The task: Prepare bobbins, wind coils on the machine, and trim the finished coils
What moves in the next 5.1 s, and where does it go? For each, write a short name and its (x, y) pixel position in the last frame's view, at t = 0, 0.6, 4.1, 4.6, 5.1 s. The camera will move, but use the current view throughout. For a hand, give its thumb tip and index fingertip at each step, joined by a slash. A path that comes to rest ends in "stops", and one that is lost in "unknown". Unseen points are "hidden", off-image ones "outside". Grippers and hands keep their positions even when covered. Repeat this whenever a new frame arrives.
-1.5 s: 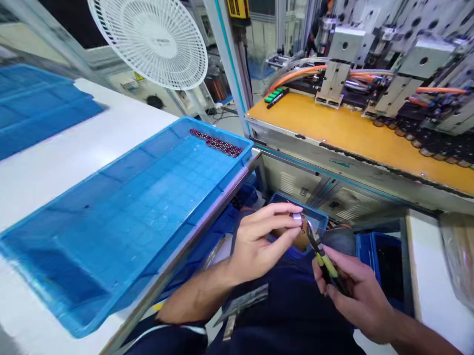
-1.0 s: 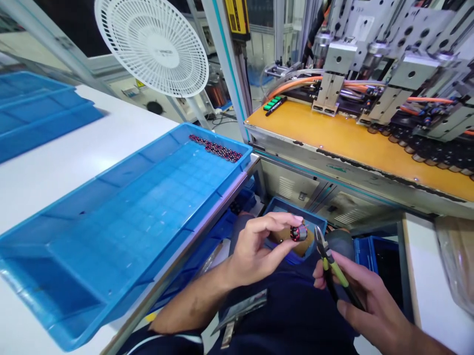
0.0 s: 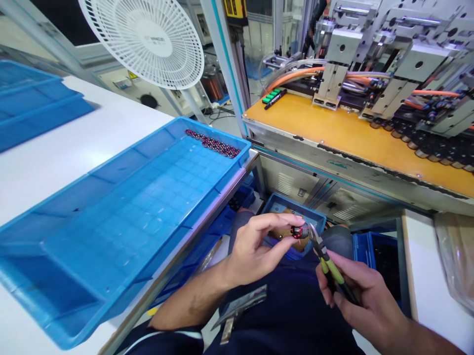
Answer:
cutting pliers with green and black handles: (327, 263) (348, 260) hidden hidden hidden
left hand: (292, 242)/(287, 224) (291, 238)/(305, 231) outside unknown
right hand: (331, 296)/(320, 252) (347, 287)/(341, 250) outside unknown

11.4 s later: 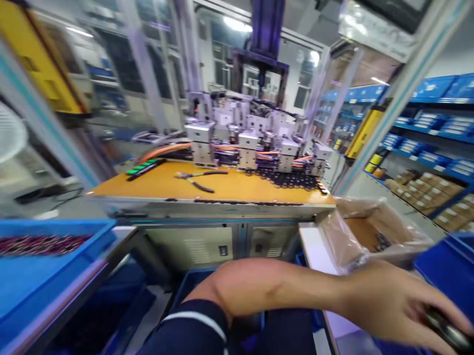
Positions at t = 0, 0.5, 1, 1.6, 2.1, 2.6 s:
grey metal ring core: hidden (388, 326) (386, 325) (386, 328) (403, 351) (402, 338)
black plastic bobbin half: hidden (382, 322) (380, 322) (381, 325) (403, 354) (401, 343)
black plastic bobbin half: hidden (409, 336) (397, 331) (398, 336) (406, 346) (403, 331)

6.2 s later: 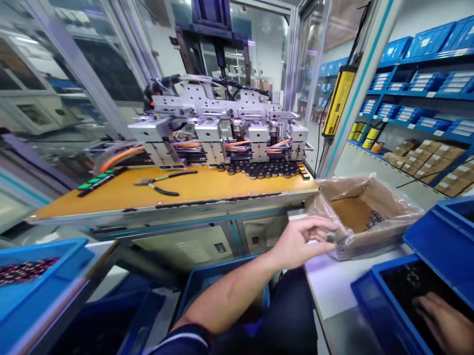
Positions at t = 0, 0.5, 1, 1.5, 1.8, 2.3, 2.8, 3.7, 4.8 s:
grey metal ring core: (330, 236) (315, 291) (337, 315) (345, 325) (341, 327) (341, 329) (340, 325) (339, 334) (318, 292)
black plastic bobbin half: hidden (351, 307) (354, 326) (353, 333) (349, 333) (350, 337) (347, 333) (345, 340) (315, 287)
left hand: (337, 250)/(338, 232) (323, 317)/(327, 283) (345, 354)/(344, 308) outside/(351, 313) outside/(350, 317) outside/(349, 319) outside/(345, 314) outside/(346, 319) (329, 314)/(323, 282)
right hand: (417, 309)/(404, 297) (368, 307)/(356, 302) (365, 328)/(358, 323) (362, 334)/(355, 325) (356, 344)/(354, 321) (355, 344)/(351, 326) (353, 341)/(347, 322) (354, 345)/(341, 332) (465, 289)/(451, 268)

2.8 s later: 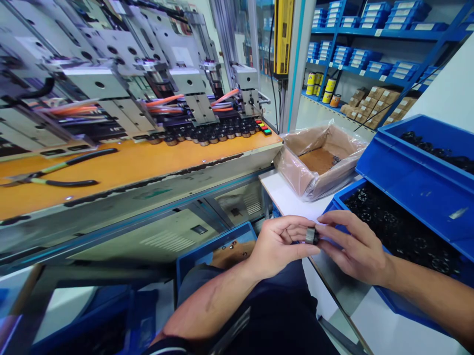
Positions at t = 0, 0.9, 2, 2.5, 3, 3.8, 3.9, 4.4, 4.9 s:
grey metal ring core: (310, 235) (311, 240) (291, 220) (286, 215) (291, 215) (313, 236) (312, 237) (318, 240) (316, 245)
black plastic bobbin half: (316, 237) (315, 242) (288, 217) (282, 216) (287, 214) (308, 235) (308, 237) (315, 244) (316, 250)
black plastic bobbin half: hidden hidden hidden hidden (359, 186) (319, 237) (319, 238) (322, 235) (317, 239)
left hand: (321, 258)/(314, 227) (320, 263)/(315, 230) (301, 231)/(294, 211) (299, 229)/(295, 210) (304, 230)/(301, 207) (325, 257)/(319, 227) (325, 258)/(320, 228) (330, 262)/(323, 225) (325, 256)/(323, 238)
right hand: (321, 241)/(314, 229) (322, 243)/(311, 238) (392, 176)/(385, 165) unknown

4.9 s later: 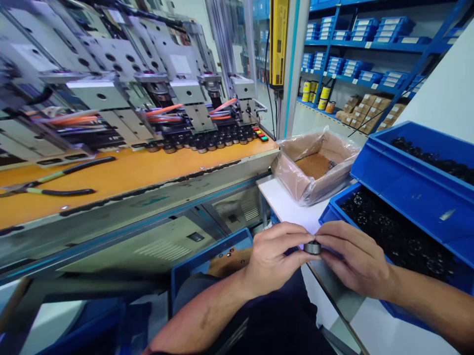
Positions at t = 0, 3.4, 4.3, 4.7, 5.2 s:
grey metal ring core: hidden (331, 152) (296, 242) (300, 241) (306, 240)
left hand: (320, 259)/(318, 242) (333, 159)/(332, 157) (304, 261)/(304, 236) (308, 263)/(305, 233) (317, 263)/(311, 231)
right hand: (325, 249)/(312, 242) (358, 217)/(352, 214) (321, 244)/(308, 244) (321, 242)/(312, 238) (320, 239)/(309, 236)

